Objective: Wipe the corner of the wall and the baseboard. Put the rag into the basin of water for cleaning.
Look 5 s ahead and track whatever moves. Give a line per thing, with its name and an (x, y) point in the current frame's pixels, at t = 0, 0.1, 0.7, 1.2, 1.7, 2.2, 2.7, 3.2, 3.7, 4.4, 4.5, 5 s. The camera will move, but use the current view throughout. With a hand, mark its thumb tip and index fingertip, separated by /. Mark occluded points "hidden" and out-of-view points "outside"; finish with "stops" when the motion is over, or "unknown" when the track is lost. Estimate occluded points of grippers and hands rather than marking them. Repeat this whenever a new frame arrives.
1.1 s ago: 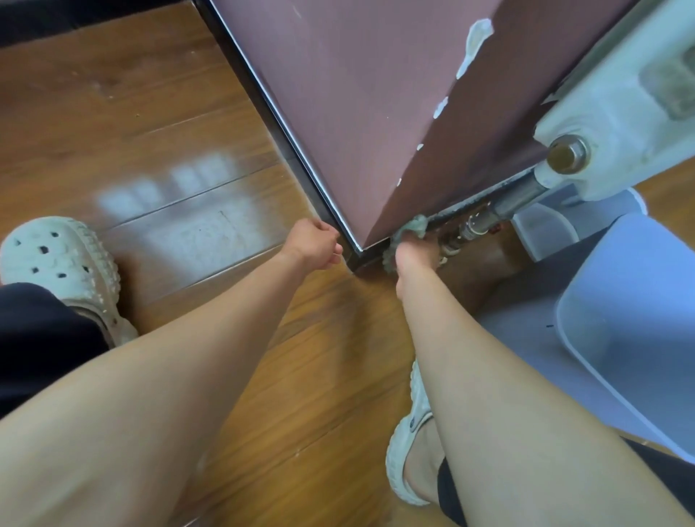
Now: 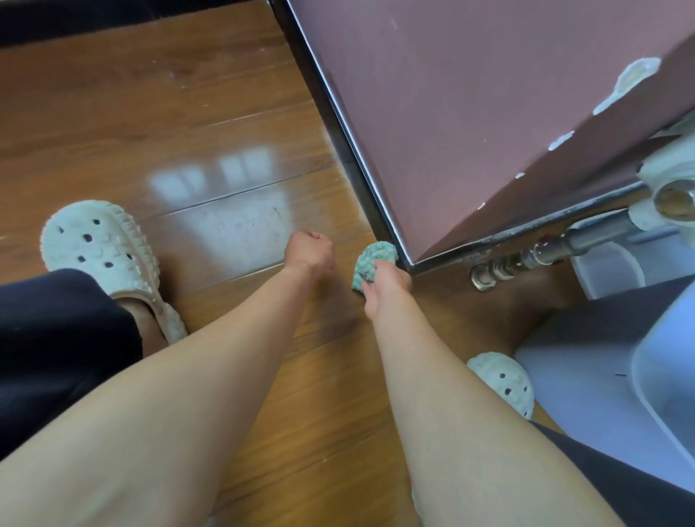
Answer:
light green rag: (371, 262) (364, 250) (335, 208) (304, 179) (311, 235) (314, 154) (279, 100) (320, 172) (306, 276) (322, 406) (307, 436) (240, 508)
left hand: (318, 245)/(325, 240) (321, 241)/(327, 240) (292, 197)/(298, 192) (273, 184)/(283, 177) (301, 177)/(307, 177) (316, 133)/(333, 118) (235, 92)/(212, 93) (261, 96)/(268, 121) (318, 235)/(328, 219) (268, 355)/(275, 363) (240, 377)/(263, 366) (110, 404)/(136, 393)
right hand: (373, 267)/(376, 269) (363, 255)/(367, 256) (322, 219)/(328, 206) (297, 211)/(287, 210) (322, 223)/(310, 215) (332, 152)/(327, 87) (312, 118)/(308, 113) (286, 70)/(298, 90) (323, 244)/(303, 226) (334, 432)/(321, 366) (339, 472)/(311, 395) outside/(198, 467)

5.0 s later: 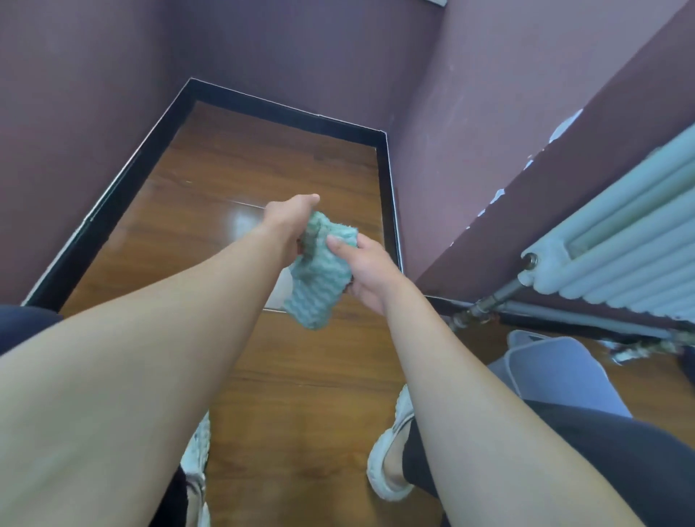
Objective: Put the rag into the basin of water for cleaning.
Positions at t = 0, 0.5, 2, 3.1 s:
light green rag: (320, 272) (387, 271) (513, 431) (541, 426)
left hand: (321, 200)/(311, 214) (375, 253)/(386, 228) (525, 370)/(541, 372) (531, 337)/(536, 335)
right hand: (326, 241)/(323, 240) (402, 279)/(398, 256) (529, 409)/(533, 409) (551, 351)/(544, 359)

